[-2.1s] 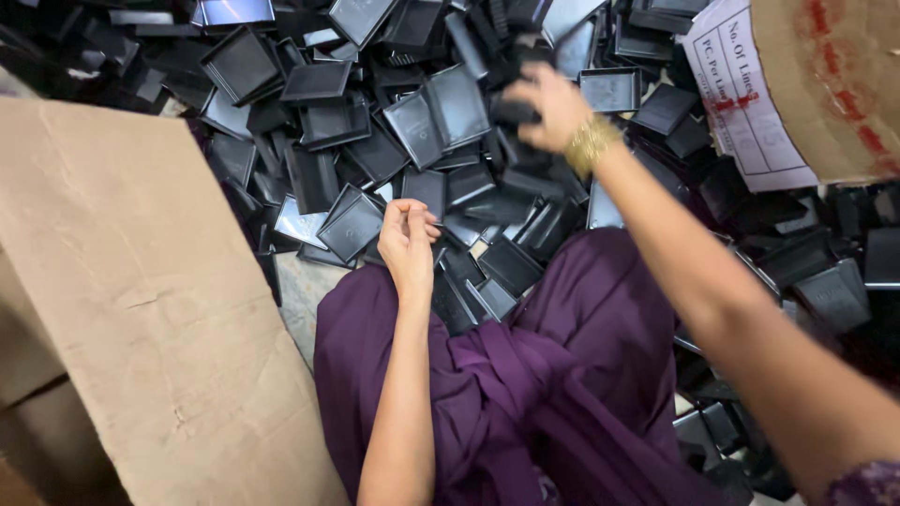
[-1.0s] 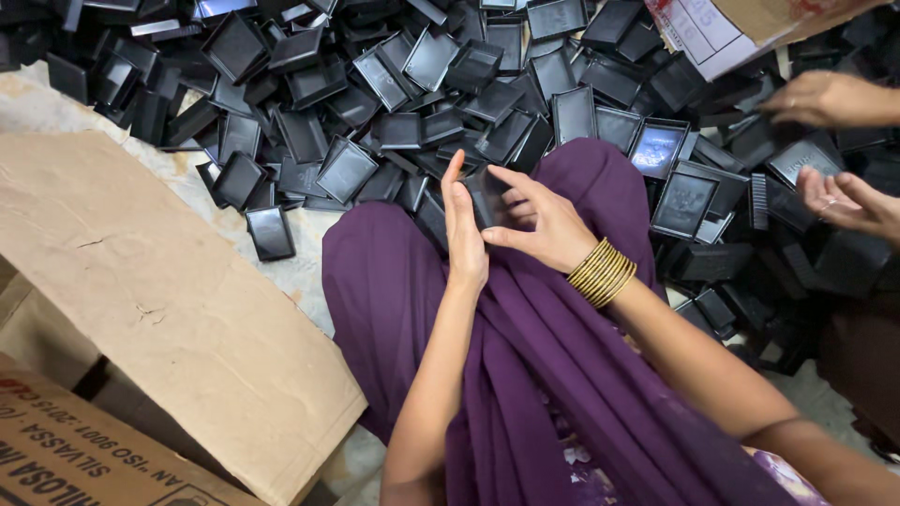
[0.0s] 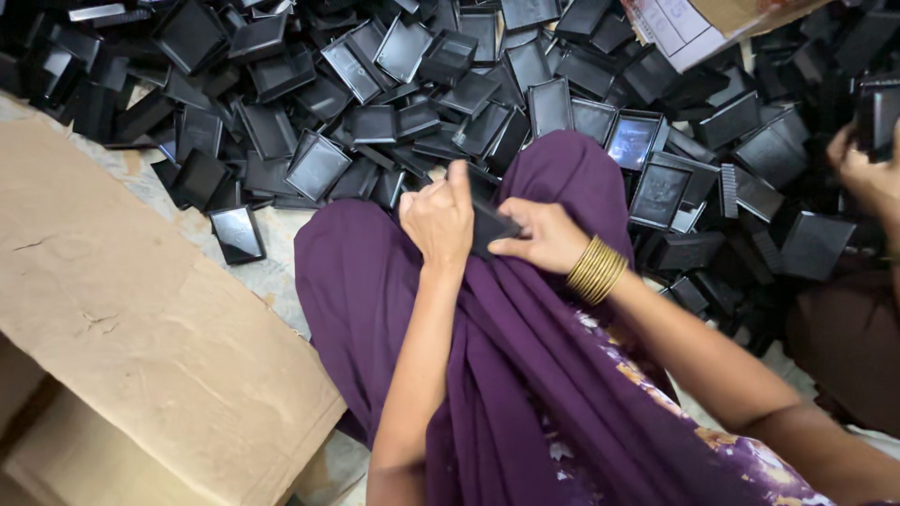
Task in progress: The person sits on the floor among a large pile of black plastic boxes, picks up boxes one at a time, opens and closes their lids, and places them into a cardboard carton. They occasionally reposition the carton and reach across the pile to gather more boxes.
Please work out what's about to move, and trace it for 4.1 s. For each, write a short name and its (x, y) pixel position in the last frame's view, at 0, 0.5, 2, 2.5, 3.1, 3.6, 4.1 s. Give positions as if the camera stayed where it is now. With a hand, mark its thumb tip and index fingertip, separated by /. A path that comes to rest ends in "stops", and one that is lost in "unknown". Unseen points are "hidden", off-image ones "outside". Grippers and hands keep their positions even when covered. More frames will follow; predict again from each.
black plastic box: hidden hidden (423, 168) (424, 169) (421, 164) (414, 204) (489, 144)
left hand: (450, 166)/(454, 186) (395, 161)/(411, 153) (375, 157)/(392, 127) (378, 156)/(397, 127) (376, 159)/(398, 128) (351, 176)/(383, 190) (395, 160)/(410, 154)
right hand: (493, 243)/(495, 220) (476, 72)/(476, 36) (431, 200)/(433, 136) (431, 200)/(437, 138) (416, 205)/(422, 136) (433, 228)/(439, 203) (522, 169)/(520, 150)

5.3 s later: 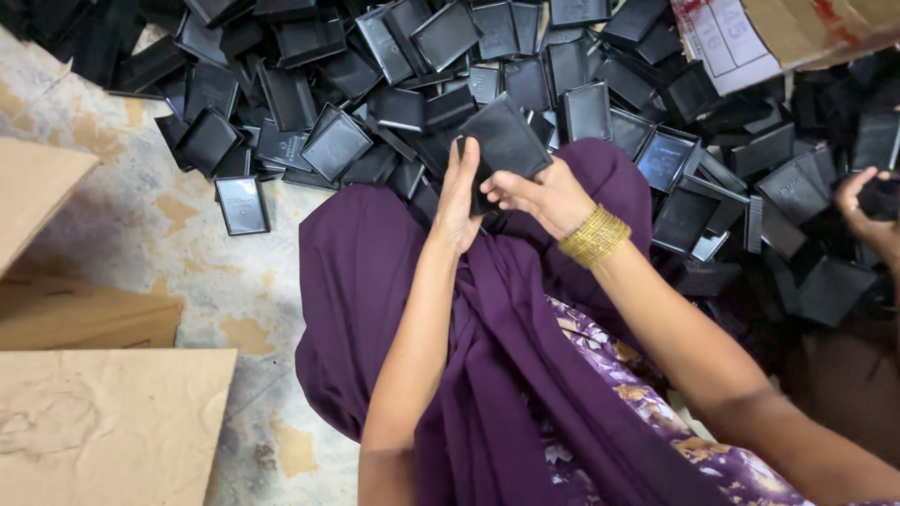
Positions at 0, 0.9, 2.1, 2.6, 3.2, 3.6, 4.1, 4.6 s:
black plastic box: (502, 143) (513, 165) (518, 167) hidden hidden hidden hidden hidden
black plastic box: hidden hidden hidden hidden outside (493, 199) (583, 207) (592, 187)
left hand: (461, 142)/(475, 129) (462, 155)/(489, 131) (438, 153)/(462, 157) (402, 150)/(419, 146) (411, 152)/(425, 153) (448, 146)/(463, 128) (483, 198)/(480, 164) (498, 213)/(492, 208)
right hand: (511, 178)/(502, 166) (527, 202)/(553, 133) (556, 180)/(558, 158) (461, 5)/outside (461, 23)/outside (500, 203)/(491, 192) (582, 229)/(583, 177) (586, 222)/(610, 181)

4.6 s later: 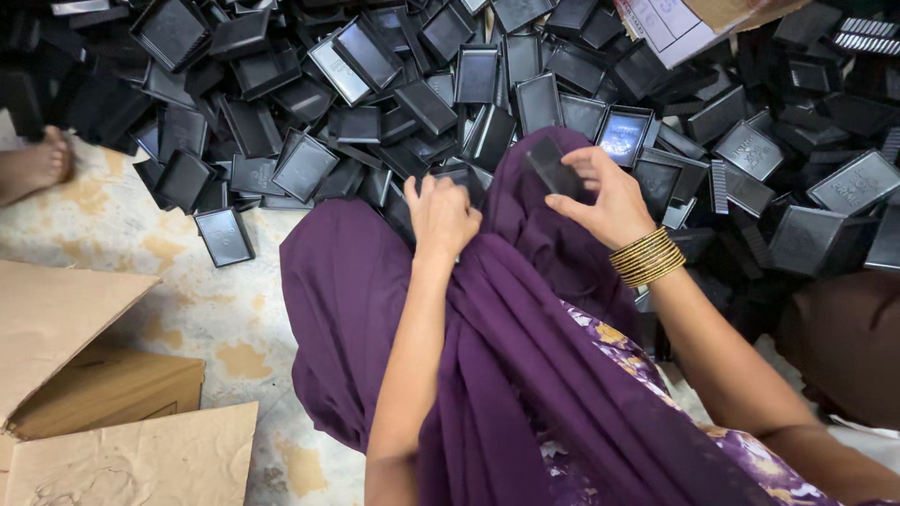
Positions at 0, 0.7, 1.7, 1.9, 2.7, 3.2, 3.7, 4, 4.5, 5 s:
black plastic box: (554, 169) (460, 172) (455, 173) (455, 173) (453, 173) (439, 212) (618, 15) hidden hidden hidden
black plastic box half: (457, 187) (476, 238) hidden hidden hidden hidden hidden hidden hidden hidden
black plastic box half: (477, 76) (477, 76) (477, 76) (477, 76) (477, 76) (477, 76) (477, 76) (477, 76) (473, 61) (372, 164)
left hand: (471, 208)/(465, 205) (426, 160)/(481, 165) (417, 158)/(434, 124) (410, 159)/(431, 125) (411, 162)/(429, 127) (368, 174)/(412, 201) (350, 176)/(381, 151) (349, 174)/(380, 157) (360, 165)/(380, 162) (335, 165)/(348, 136)
right hand: (554, 203)/(570, 161) (472, 210)/(457, 166) (464, 201)/(473, 142) (460, 205)/(470, 144) (456, 217)/(466, 141) (454, 233)/(460, 206) (628, 28)/(602, 38) (491, 93)/(481, 74) (470, 90)/(474, 81) (449, 138)/(474, 140)

